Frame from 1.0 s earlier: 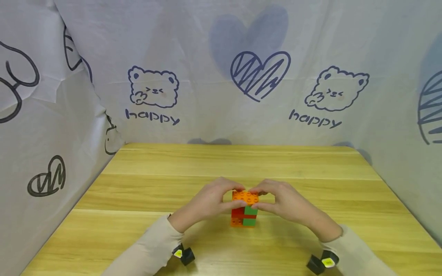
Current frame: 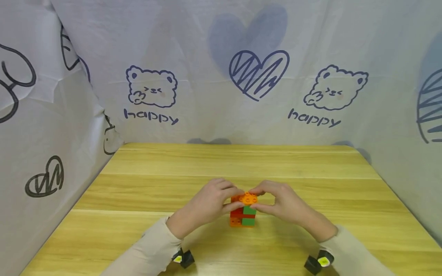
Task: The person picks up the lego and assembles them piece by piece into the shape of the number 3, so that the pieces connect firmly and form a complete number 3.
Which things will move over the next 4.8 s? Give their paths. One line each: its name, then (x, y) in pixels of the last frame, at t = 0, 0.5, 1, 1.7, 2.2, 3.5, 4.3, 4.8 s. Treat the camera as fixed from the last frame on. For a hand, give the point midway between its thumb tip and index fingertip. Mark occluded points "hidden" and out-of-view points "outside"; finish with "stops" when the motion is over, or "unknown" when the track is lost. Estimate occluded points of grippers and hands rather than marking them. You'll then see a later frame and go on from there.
left hand: (242, 198) (242, 198) (238, 195) (228, 198) (230, 207) (231, 207) (233, 201) (232, 199)
right hand: (247, 198) (247, 197) (247, 196) (248, 201) (249, 205) (248, 200) (250, 189) (250, 188)

